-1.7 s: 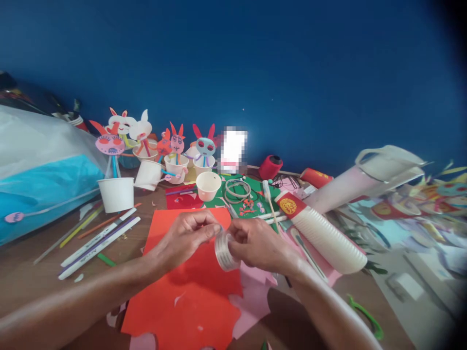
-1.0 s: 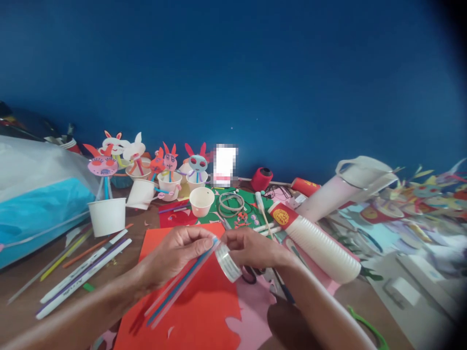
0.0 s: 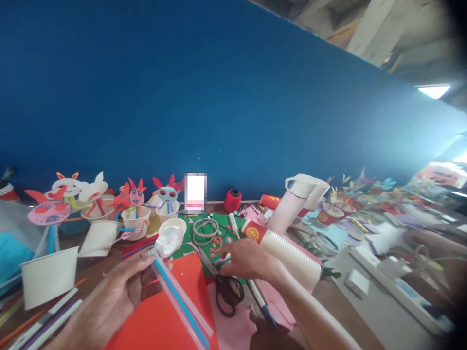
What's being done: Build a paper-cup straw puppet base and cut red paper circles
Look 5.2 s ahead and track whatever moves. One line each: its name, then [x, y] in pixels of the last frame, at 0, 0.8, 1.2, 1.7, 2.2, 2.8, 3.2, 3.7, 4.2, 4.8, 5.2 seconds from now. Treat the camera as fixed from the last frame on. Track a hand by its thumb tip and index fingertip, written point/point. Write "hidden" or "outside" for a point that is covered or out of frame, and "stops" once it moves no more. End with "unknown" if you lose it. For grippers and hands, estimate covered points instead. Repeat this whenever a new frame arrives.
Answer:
clear tape roll: [168, 241] [174, 254] [176, 260] [173, 249] [177, 250] [186, 255] [186, 255] [182, 257] [184, 260] [184, 262] [196, 271]
bundle of blue and pale straws: [182, 303] [183, 304] [172, 318] [182, 306] [188, 310] [202, 309] [201, 312] [198, 308] [195, 314] [203, 316] [220, 326]
black-handled scissors: [222, 282] [211, 288] [209, 268] [204, 291] [199, 291] [193, 289] [196, 289] [210, 281] [236, 248] [215, 263] [218, 252]
left hand: [157, 258]/[157, 248] [164, 259]/[167, 263] [171, 268]/[165, 280] [163, 259]/[157, 271] [166, 261]/[159, 274] [175, 271]/[171, 281] [175, 271]/[172, 279] [174, 269]/[176, 275] [176, 270]/[180, 271] [180, 272]/[184, 272] [196, 286]/[198, 289]
right hand: [224, 272]/[223, 259] [238, 291]/[230, 287] [245, 280]/[225, 260] [235, 309]/[214, 289] [222, 306]/[205, 290] [206, 310]/[193, 294] [205, 310]/[195, 294] [216, 303]/[205, 278] [240, 257]/[242, 257] [226, 261]/[228, 270] [198, 299]/[202, 305]

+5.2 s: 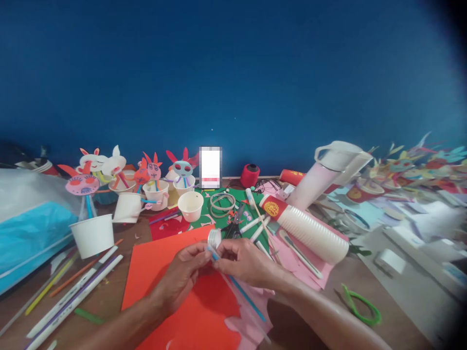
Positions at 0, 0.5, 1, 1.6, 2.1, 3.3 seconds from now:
bundle of blue and pale straws: [239, 287] [250, 288] [238, 235] [226, 221] [226, 220] [215, 222]
left hand: [214, 252]/[217, 254] [216, 256]/[216, 263] [207, 243]/[207, 245] [214, 260]/[216, 267] [212, 261]/[215, 268] [213, 256]/[217, 260]
right hand: [217, 263]/[221, 268] [219, 268]/[228, 269] [217, 249]/[212, 246] [221, 236]/[218, 244] [220, 237]/[222, 247] [215, 249]/[215, 256]

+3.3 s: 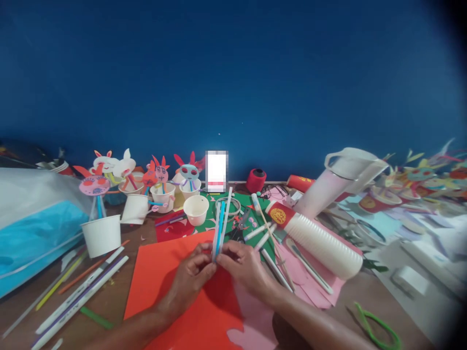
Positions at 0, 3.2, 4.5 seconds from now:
bundle of blue and pale straws: [220, 227] [229, 232] [230, 226]
left hand: [218, 262]/[221, 267] [218, 262]/[217, 272] [210, 249]/[220, 253]
right hand: [219, 255]/[219, 262] [224, 246]/[217, 244] [224, 240]/[223, 246]

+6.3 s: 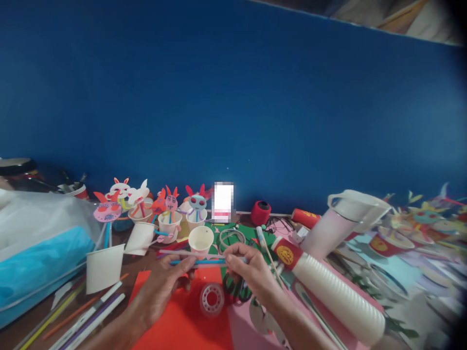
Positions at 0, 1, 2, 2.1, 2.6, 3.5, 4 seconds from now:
bundle of blue and pale straws: [198, 260] [218, 262] [225, 260] [229, 256] [242, 253] [263, 238] [278, 243]
red and white paper cup: [201, 240] [201, 240] [201, 240] [201, 240] [201, 240] [207, 246] [215, 273]
left hand: [196, 256]/[198, 260] [208, 279]/[211, 280] [214, 286]/[212, 295] [215, 286]/[210, 298] [209, 282]/[209, 273] [212, 254]/[201, 226] [213, 293]/[217, 241]
right hand: [227, 256]/[226, 259] [235, 245]/[232, 252] [240, 241]/[236, 247] [233, 251]/[231, 247] [245, 241]/[242, 242] [267, 234]/[265, 232] [273, 244]/[274, 241]

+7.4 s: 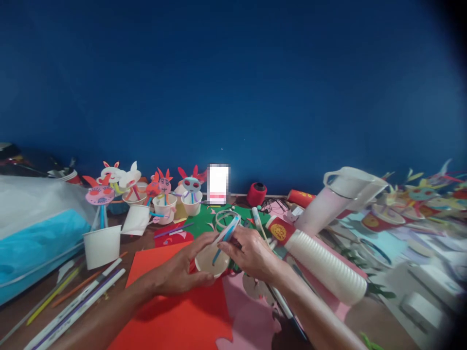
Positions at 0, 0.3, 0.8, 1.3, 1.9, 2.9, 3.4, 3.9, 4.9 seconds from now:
bundle of blue and pale straws: [226, 238] [227, 240] [229, 232] [230, 243] [232, 250] [220, 249] [215, 247] [215, 245] [208, 237]
red and white paper cup: [210, 261] [210, 261] [219, 249] [216, 255] [223, 268] [212, 261] [208, 258] [210, 254] [209, 258]
left hand: [211, 276]/[221, 236] [215, 275]/[223, 238] [211, 258]/[211, 227] [209, 262]/[213, 230] [202, 277]/[216, 241] [206, 274]/[222, 237] [214, 268]/[223, 238] [212, 269]/[222, 234] [216, 226]/[216, 231]
right hand: [222, 243]/[223, 243] [223, 245]/[224, 245] [226, 235]/[225, 234] [230, 233]/[229, 236] [228, 248]/[224, 251] [217, 250]/[215, 245] [220, 248]/[215, 248] [219, 247]/[218, 249] [219, 246]/[214, 240]

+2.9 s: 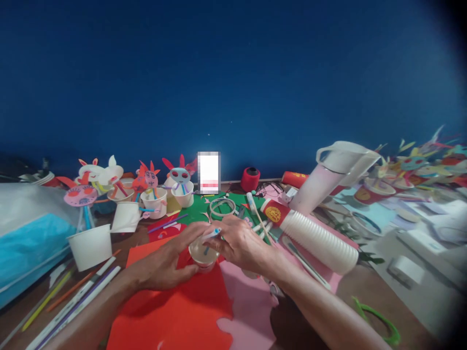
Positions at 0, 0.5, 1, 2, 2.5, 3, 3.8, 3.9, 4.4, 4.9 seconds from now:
bundle of blue and pale straws: [211, 239] [207, 237] [206, 236] [197, 229] [195, 233] [200, 243] [205, 233] [205, 231] [208, 226] [208, 219]
red and white paper cup: [204, 252] [199, 250] [201, 246] [201, 250] [201, 250] [201, 252] [208, 246] [209, 243] [210, 230] [211, 226]
left hand: [199, 266]/[212, 227] [206, 259]/[213, 228] [205, 260]/[212, 224] [204, 217]/[205, 222] [198, 222]/[199, 227] [200, 220]/[196, 229] [203, 226]/[204, 230] [204, 227]/[204, 228] [196, 213]/[201, 219] [198, 207]/[201, 211]
right hand: [208, 240]/[206, 236] [212, 238]/[206, 239] [210, 237]/[210, 240] [211, 236]/[206, 231] [209, 231]/[209, 234] [208, 232]/[209, 239] [210, 252]/[206, 215] [210, 255]/[205, 216] [216, 242]/[210, 206] [215, 239]/[211, 206]

